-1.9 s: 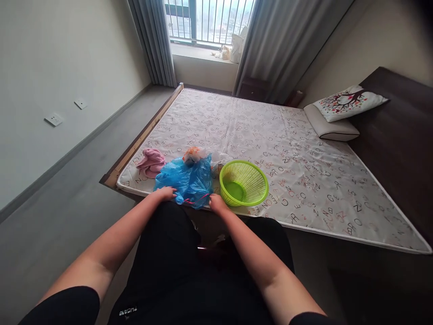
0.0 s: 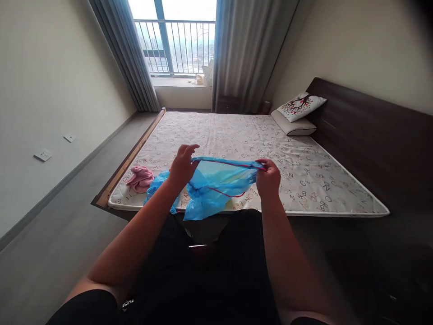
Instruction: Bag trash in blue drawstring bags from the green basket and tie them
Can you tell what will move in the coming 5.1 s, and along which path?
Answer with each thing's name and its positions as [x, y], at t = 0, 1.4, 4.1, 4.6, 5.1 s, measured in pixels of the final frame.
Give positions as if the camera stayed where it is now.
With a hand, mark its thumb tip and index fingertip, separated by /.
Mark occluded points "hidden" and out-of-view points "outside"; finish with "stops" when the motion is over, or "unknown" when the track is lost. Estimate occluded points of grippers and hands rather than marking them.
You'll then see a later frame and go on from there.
blue drawstring trash bag: [216, 183] [223, 180] [221, 187] [213, 190] [205, 193]
left hand: [192, 162]/[198, 149] [203, 178]/[197, 171] [202, 193]/[197, 185] [191, 186]/[191, 186] [182, 186]/[184, 187]
right hand: [256, 167]/[254, 163] [248, 178]/[254, 171] [245, 189]/[246, 186] [235, 186]/[236, 189] [225, 186]/[229, 188]

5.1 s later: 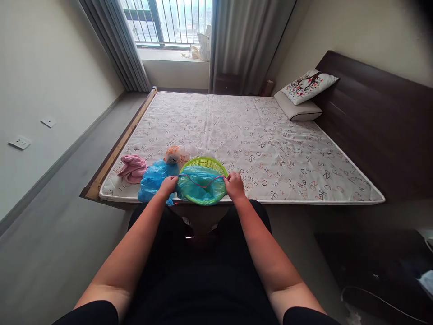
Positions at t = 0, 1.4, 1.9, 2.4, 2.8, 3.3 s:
blue drawstring trash bag: [202, 184] [202, 194] [202, 195] [198, 196] [199, 202] [199, 203]
green plastic basket: [204, 179] [202, 197] [202, 196] [198, 197] [199, 204] [199, 205]
left hand: [177, 178]/[180, 178] [191, 182]/[188, 182] unknown
right hand: [224, 178]/[228, 179] [220, 177]/[219, 181] [213, 180]/[210, 182] [218, 176]/[217, 179] [218, 178]/[220, 176] [208, 179]/[210, 177]

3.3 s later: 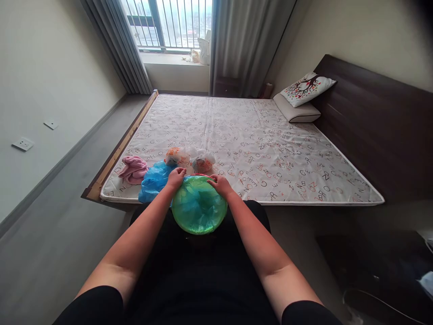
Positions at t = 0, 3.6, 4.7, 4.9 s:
blue drawstring trash bag: [199, 204] [214, 196] [211, 183] [216, 183]
green plastic basket: [199, 206] [209, 192] [208, 182] [213, 182]
left hand: [186, 170]/[185, 171] [196, 191]/[197, 185] [195, 186]/[195, 181] [200, 183]/[199, 179]

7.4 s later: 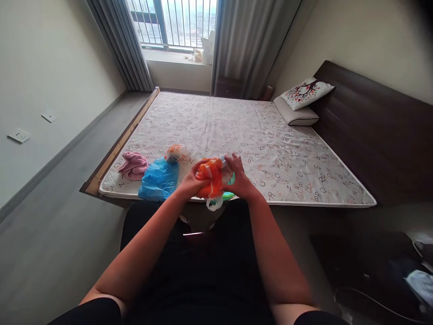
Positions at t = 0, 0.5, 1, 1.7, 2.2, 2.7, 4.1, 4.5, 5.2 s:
blue drawstring trash bag: [229, 193] [229, 193] [229, 193] [229, 193] [229, 193] [218, 178] [198, 177] [192, 181] [194, 183]
green plastic basket: [228, 194] [228, 194] [228, 194] [221, 179] [222, 181] [220, 181] [197, 179] [192, 182] [195, 184]
crumpled orange and white plastic bag: [213, 178] [220, 172] [208, 167] [214, 178] [217, 183] [217, 183] [201, 181] [197, 183] [198, 183]
left hand: [212, 182]/[207, 163] [219, 172]/[212, 163] [213, 167]/[211, 160] [207, 190]/[199, 172] [197, 178]/[190, 168] [170, 186]/[165, 184] [196, 190]/[193, 176] [187, 195]/[190, 183] [183, 197]/[188, 184]
right hand: [217, 188]/[224, 158] [224, 168]/[221, 163] [208, 184]/[214, 163] unknown

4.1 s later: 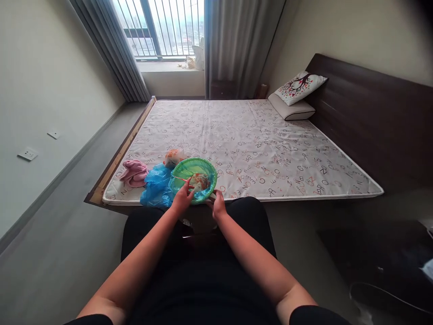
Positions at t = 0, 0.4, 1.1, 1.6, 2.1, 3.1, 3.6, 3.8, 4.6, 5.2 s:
blue drawstring trash bag: [194, 179] [189, 183] [191, 184] [203, 178] [195, 195] [210, 189] [203, 171] [200, 167] [190, 165] [185, 178]
green plastic basket: [194, 181] [189, 184] [191, 185] [206, 189] [189, 175] stops
crumpled orange and white plastic bag: [199, 182] [196, 185] [196, 185] [207, 187] [197, 193] [209, 188] [202, 178] [199, 173] hidden hidden
left hand: [194, 191]/[191, 178] [186, 198]/[188, 185] [182, 199]/[186, 186] [181, 182]/[175, 168] [191, 183]/[192, 172] [186, 183]/[189, 182] [193, 185]/[192, 182] [183, 181]/[185, 178] [156, 151]/[152, 146] [192, 165]/[194, 151]
right hand: [215, 191]/[212, 191] [208, 188]/[212, 188] [212, 180]/[213, 181] [221, 173]/[225, 175] [204, 191]/[207, 186] [229, 165]/[231, 164] [231, 161]/[234, 159] [230, 165]/[233, 162] [229, 151]/[232, 146] [197, 158]/[188, 156]

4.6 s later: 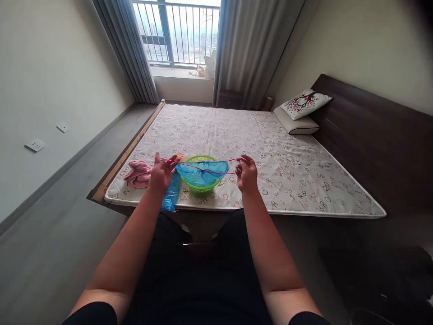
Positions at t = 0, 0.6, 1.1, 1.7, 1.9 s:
blue drawstring trash bag: [202, 172] [203, 184] [202, 186] [202, 183] [202, 182]
left hand: [167, 155]/[163, 149] [204, 173]/[206, 158] [201, 179]/[202, 176] [181, 175]/[182, 171] [172, 172]/[170, 168]
right hand: [239, 161]/[242, 156] [209, 165]/[201, 163] [208, 180]/[208, 169] [235, 175]/[236, 169] [244, 175]/[247, 169]

